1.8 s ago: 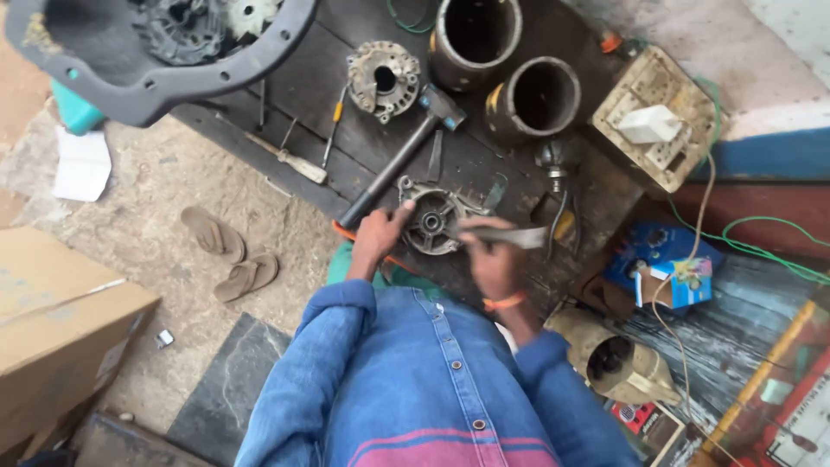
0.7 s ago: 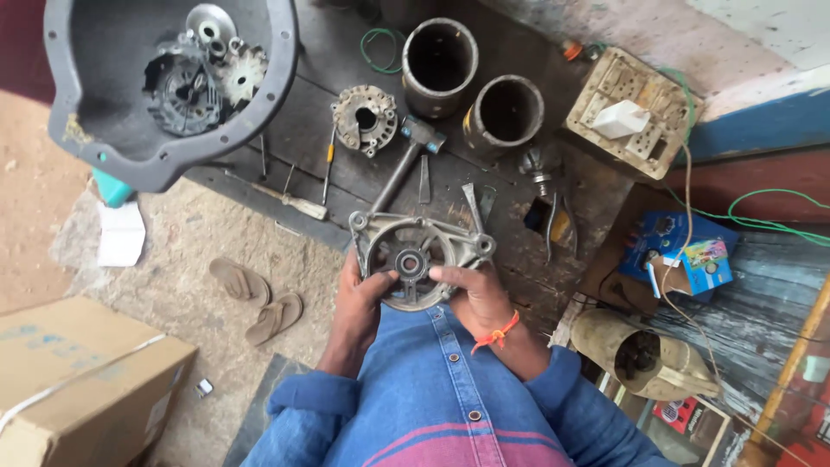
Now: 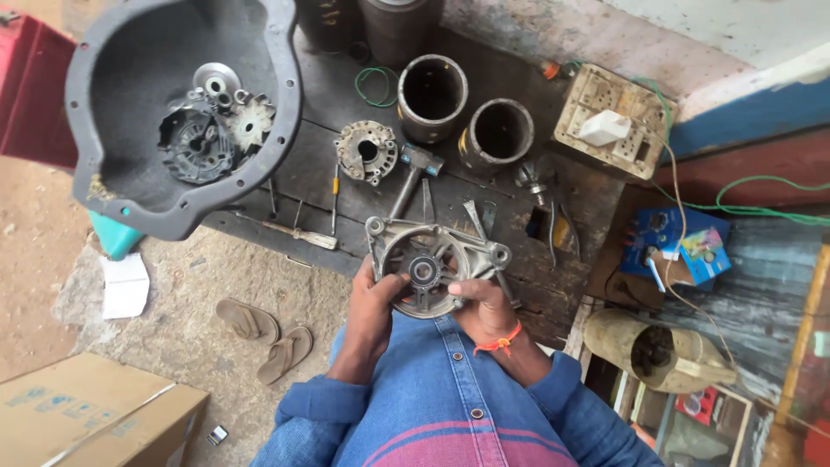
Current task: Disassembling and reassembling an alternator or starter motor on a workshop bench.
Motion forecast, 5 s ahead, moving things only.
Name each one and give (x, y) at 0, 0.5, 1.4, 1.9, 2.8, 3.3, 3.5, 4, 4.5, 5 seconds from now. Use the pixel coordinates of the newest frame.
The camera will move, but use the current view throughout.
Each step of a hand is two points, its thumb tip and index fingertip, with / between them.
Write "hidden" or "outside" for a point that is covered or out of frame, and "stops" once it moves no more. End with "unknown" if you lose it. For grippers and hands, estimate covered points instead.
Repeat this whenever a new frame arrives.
cast aluminium alternator end housing with bearing: (427, 267) (432, 265) (432, 262) (428, 259) (438, 254) (441, 248) (443, 248) (431, 247) (433, 250) (443, 250)
steel chisel with flattened tip: (485, 241) (485, 241) (485, 241) (485, 241) (485, 241) (485, 241) (485, 241) (514, 256) (526, 263) (488, 256)
left hand: (406, 277)/(404, 249) (407, 276)/(408, 244) (420, 266)/(416, 244) (402, 249)/(400, 242) (427, 256)/(416, 235) (430, 251)/(418, 232) (431, 253)/(420, 235) (418, 249)/(409, 231) (418, 246)/(408, 243) (414, 240)/(404, 242)
right hand: (457, 288)/(436, 249) (463, 289)/(439, 251) (452, 278)/(443, 249) (450, 283)/(438, 247) (443, 262)/(452, 239) (448, 253)/(455, 241) (450, 254)/(459, 235) (477, 265)/(480, 235) (512, 283)/(523, 271) (459, 264)/(460, 253)

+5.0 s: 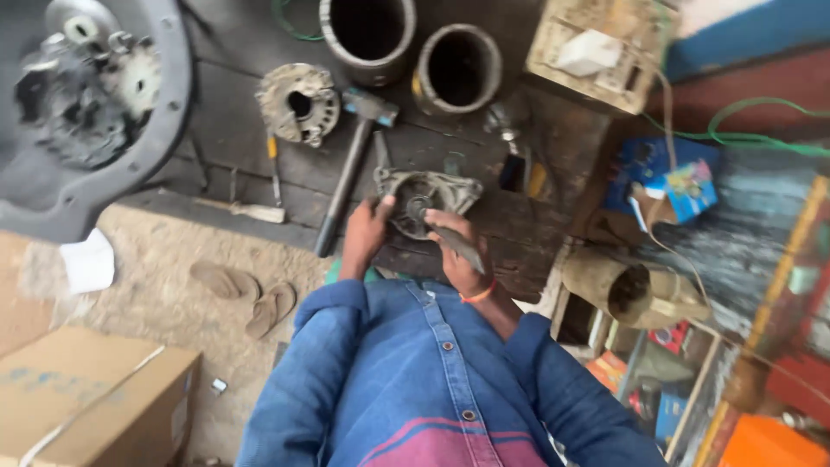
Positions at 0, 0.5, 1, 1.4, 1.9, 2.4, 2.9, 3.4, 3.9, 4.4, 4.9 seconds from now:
cast aluminium alternator end housing with bearing: (423, 204) (430, 198) (434, 199) (433, 200) (386, 197) (406, 235) (400, 233) (405, 226) (407, 221) (389, 234) (416, 260)
steel chisel with flattened tip: (459, 248) (456, 203) (446, 202) (509, 212) (480, 188) (454, 176) stops
left hand: (388, 196)/(379, 196) (399, 194)/(387, 200) (403, 199)/(390, 206) (414, 200)/(386, 202) (373, 228)/(354, 189) (391, 259)/(372, 215) (373, 244)/(363, 231) (394, 240)/(371, 213) (397, 231)/(371, 213) (372, 241)/(354, 221) (307, 288)/(371, 226)
right hand: (436, 229)/(436, 218) (435, 205)/(440, 194) (435, 208)/(438, 203) (485, 225)/(492, 216) (487, 221)/(500, 201) (425, 249)/(407, 216) (428, 251)/(414, 209) (429, 245)/(423, 215) (416, 230)/(417, 217) (437, 238)/(462, 176) (454, 231)/(463, 199)

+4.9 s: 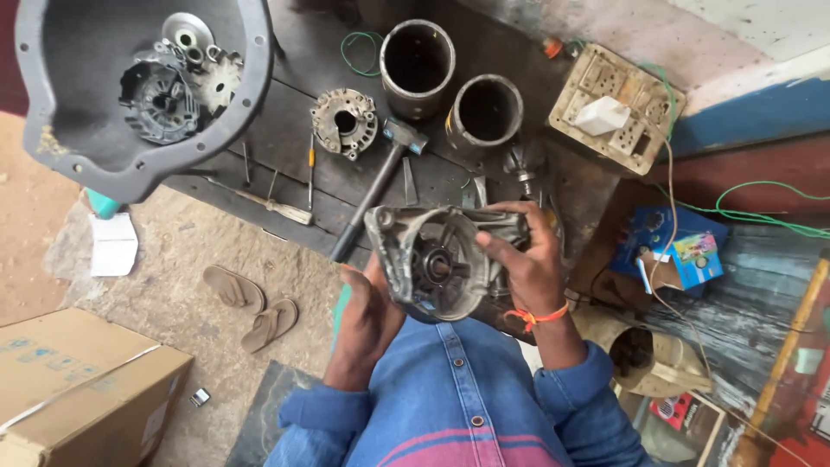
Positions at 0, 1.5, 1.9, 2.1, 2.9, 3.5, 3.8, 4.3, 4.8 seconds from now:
cast aluminium alternator end housing with bearing: (441, 259) (420, 245) (420, 268) (419, 261) (421, 261) (425, 263) (427, 261) (424, 241) (424, 238)
left hand: (344, 268)/(404, 227) (398, 270)/(412, 246) (400, 283)/(412, 269) (398, 278)/(411, 263) (385, 262)/(402, 254) (391, 260)/(401, 252) (405, 266)/(403, 241) (401, 247)/(400, 227) (428, 242)/(395, 222)
right hand: (477, 238)/(488, 212) (440, 284)/(458, 236) (442, 279)/(439, 260) (440, 282)/(438, 249) (418, 285)/(420, 262) (425, 284)/(433, 277) (436, 280)/(424, 254) (430, 256)/(420, 238) (432, 229)/(435, 220)

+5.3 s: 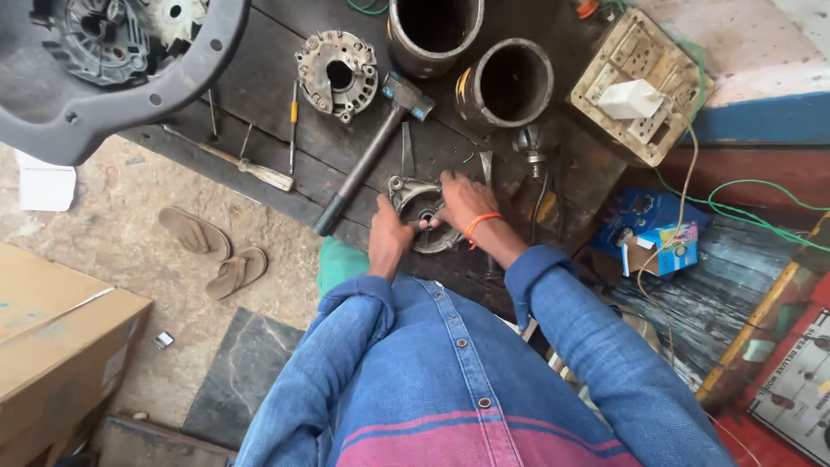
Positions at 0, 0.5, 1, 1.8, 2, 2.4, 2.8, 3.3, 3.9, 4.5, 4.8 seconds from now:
cast aluminium alternator end housing with bearing: (423, 214) (424, 219) (427, 215) (438, 218) (435, 215) (432, 214) (433, 215) (440, 214) (436, 219) (440, 209) (440, 207)
steel chisel with flattened tip: (489, 188) (489, 188) (480, 194) (510, 239) (492, 235) (484, 211) (468, 225) (481, 240) (465, 235) (464, 264) (458, 239)
left hand: (424, 223)/(389, 206) (422, 227)/(387, 211) (427, 221)/(383, 190) (425, 217)/(392, 199) (426, 219)/(393, 203) (416, 209)/(398, 194) (409, 204)/(401, 211) (406, 205)/(401, 213) (404, 204)/(402, 202) stops
right hand: (432, 223)/(446, 187) (434, 221)/(447, 192) (475, 239)/(495, 224) (469, 227)/(477, 220) (458, 226)/(465, 218) (445, 210)/(456, 200) (438, 220)/(447, 213) (453, 231)/(460, 225) (441, 222)/(455, 216) (446, 233)/(455, 230) (446, 232)/(455, 234)

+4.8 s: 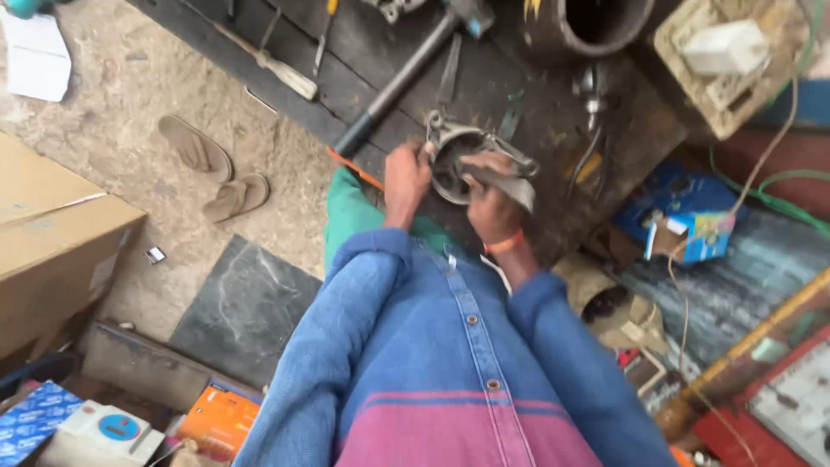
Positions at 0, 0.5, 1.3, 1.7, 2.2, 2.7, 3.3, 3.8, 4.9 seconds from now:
cast aluminium alternator end housing with bearing: (464, 162) (468, 173) (453, 159) (475, 130) (413, 193) (371, 174) (435, 176) (405, 195) (534, 226)
steel chisel with flattened tip: (498, 182) (613, 187) hidden hidden hidden hidden hidden hidden hidden
left hand: (428, 151)/(423, 156) (456, 167)/(421, 161) (350, 144)/(394, 104) (435, 211)/(390, 47) (281, 239)/(329, 27) (246, 154)/(318, 38) (384, 153)/(431, 157) (332, 152)/(429, 140) (354, 118)/(401, 92)
right hand: (469, 188)/(477, 191) (551, 214)/(569, 209) (511, 147)/(533, 96) (535, 173)/(491, 161) (541, 284)/outside (520, 227)/(496, 185) (353, 269)/(513, 142) (360, 244)/(470, 140) (453, 273)/(602, 184)

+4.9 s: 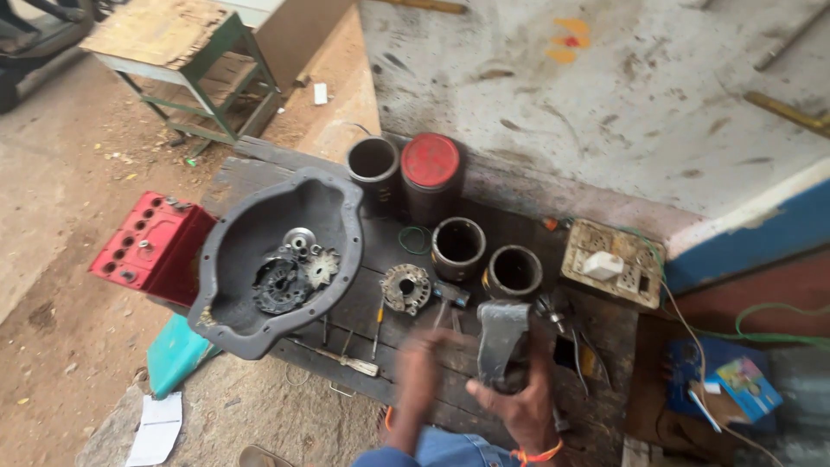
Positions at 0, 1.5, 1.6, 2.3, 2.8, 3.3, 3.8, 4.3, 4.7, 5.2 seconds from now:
cast aluminium alternator end housing with bearing: (503, 345) (485, 345) (484, 348) (486, 348) (491, 358) (490, 359) (491, 360) (481, 353) (471, 347) (471, 344)
left hand: (412, 344)/(431, 328) (476, 359)/(472, 331) (477, 352)/(470, 331) (484, 342)/(478, 327) (481, 361)/(485, 338) (483, 355)/(483, 336) (484, 351)/(483, 336) (466, 340)/(471, 330) (467, 340)/(467, 329) (473, 344)/(466, 329)
right hand: (480, 380)/(520, 319) (501, 352)/(524, 308) (496, 350)/(511, 314) (502, 349)/(512, 328) (508, 353)/(506, 335) (507, 355)/(506, 334) (507, 357)/(501, 337) (489, 350)/(518, 319) (476, 363)/(481, 338) (479, 357)/(483, 346)

